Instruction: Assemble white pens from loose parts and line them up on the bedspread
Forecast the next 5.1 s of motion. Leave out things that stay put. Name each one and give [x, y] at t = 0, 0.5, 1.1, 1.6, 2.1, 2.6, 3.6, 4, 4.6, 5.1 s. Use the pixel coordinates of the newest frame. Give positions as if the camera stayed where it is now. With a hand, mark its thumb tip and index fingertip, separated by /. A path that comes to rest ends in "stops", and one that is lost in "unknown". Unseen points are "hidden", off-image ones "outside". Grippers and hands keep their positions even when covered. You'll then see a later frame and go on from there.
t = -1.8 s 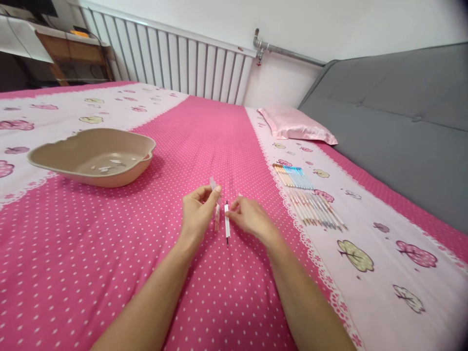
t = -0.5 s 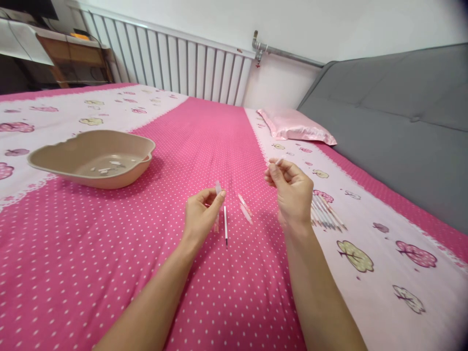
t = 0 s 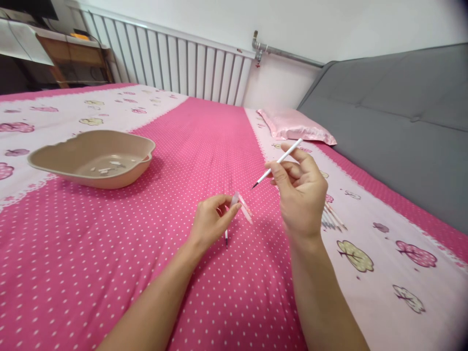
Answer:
translucent white pen front barrel: [234, 201] [238, 204] [238, 204] [237, 203] [236, 202] [235, 200] [229, 196] [207, 183] [209, 184] [231, 198]
white pen refill with black tip: [278, 163] [263, 167] [254, 171] [247, 175] [242, 179] [239, 181] [231, 183] [206, 172] [207, 172] [234, 186]
pale pink pen rear barrel: hidden hidden hidden hidden hidden hidden hidden [215, 218] [218, 202] [256, 166]
left hand: [240, 204]/[237, 208] [245, 207]/[240, 212] [244, 207]/[241, 211] [242, 206]/[241, 209] [242, 205]/[241, 208] [242, 204]/[239, 208] [237, 201]/[237, 200] [215, 188]/[215, 190] [217, 188]/[216, 191] [237, 202]/[236, 205]
right hand: [278, 164]/[283, 142] [266, 173]/[281, 133] [259, 175]/[265, 139] [250, 179]/[252, 145] [245, 181]/[245, 150] [243, 184]/[240, 153] [245, 184]/[234, 161] [221, 207]/[222, 205] [221, 209]/[225, 198] [252, 172]/[250, 171]

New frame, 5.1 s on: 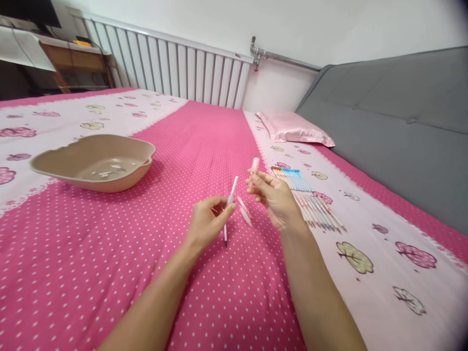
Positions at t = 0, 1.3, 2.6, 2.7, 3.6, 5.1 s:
pale pink pen rear barrel: [254, 170] [249, 167] [242, 171] [242, 171] [240, 172] [244, 176]
left hand: [236, 205]/[235, 207] [242, 210]/[241, 215] [240, 207]/[240, 210] [240, 207]/[240, 210] [241, 208]/[240, 211] [242, 210]/[242, 221]
right hand: [251, 175]/[248, 174] [243, 178]/[242, 171] [235, 183]/[236, 177] [235, 183]/[236, 177] [234, 185]/[235, 179] [239, 190]/[234, 179]

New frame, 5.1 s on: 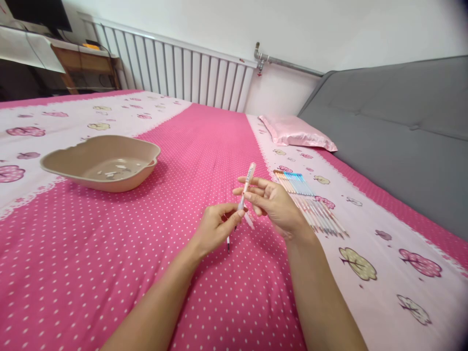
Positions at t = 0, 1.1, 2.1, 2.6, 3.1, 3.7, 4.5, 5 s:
right hand: [244, 192]/[239, 181] [240, 195]/[244, 189] [244, 193]/[237, 182] [241, 197]/[244, 191] [237, 198]/[244, 189] [244, 193]/[240, 178] stops

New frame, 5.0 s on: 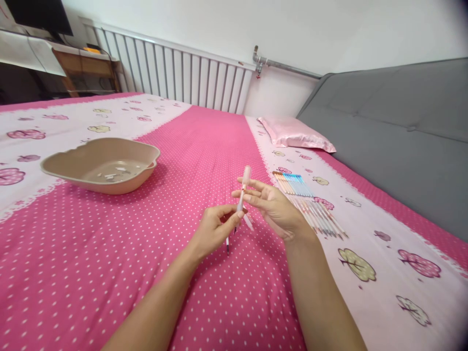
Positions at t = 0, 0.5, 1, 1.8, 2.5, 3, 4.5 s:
left hand: [245, 214]/[244, 223] [245, 214]/[243, 225] [244, 213]/[242, 225] [244, 213]/[243, 229] [244, 213]/[244, 226] [244, 212]/[241, 218] [235, 203]/[253, 212]
right hand: [242, 196]/[238, 180] [236, 200]/[241, 182] [241, 195]/[235, 181] [238, 198]/[234, 184] [236, 199]/[230, 187] [235, 197]/[230, 186] [245, 188]/[239, 179]

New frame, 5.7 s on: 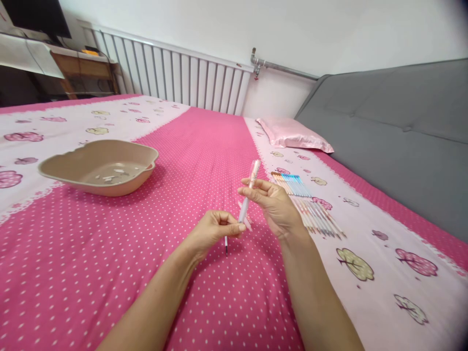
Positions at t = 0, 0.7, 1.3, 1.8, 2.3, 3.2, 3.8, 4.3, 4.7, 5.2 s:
translucent white pen front barrel: [244, 211] [232, 202] [231, 188] [256, 177] [338, 203] [337, 223] [339, 227] stops
pale pink pen rear barrel: [253, 175] [233, 167] [229, 159] [262, 153] [339, 185] [328, 208] [330, 213] stops
left hand: [249, 230]/[242, 233] [241, 215]/[234, 221] [241, 210]/[234, 209] [229, 204]/[223, 202] [228, 206]/[222, 204] [224, 206]/[219, 204] [201, 235]/[190, 223] [178, 334]/[168, 279] outside/[168, 297] outside/[169, 298]
right hand: [240, 192]/[242, 182] [231, 195]/[233, 181] [230, 198]/[231, 198] [254, 184]/[251, 183] [339, 210]/[334, 210] [341, 223]/[347, 223] [378, 285]/[390, 276] [402, 350]/[414, 327] [401, 350]/[413, 329] unknown

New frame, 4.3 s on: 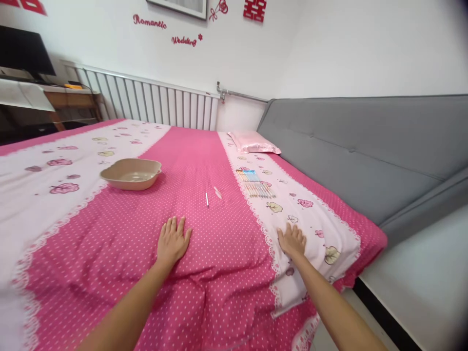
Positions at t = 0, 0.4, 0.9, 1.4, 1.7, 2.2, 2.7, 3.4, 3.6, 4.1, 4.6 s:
left hand: [190, 229]/[182, 218] [193, 244]/[182, 225] [196, 261]/[183, 225] [195, 241]/[183, 225] [194, 238]/[183, 225] [196, 237]/[184, 224] [196, 237]/[183, 224] stops

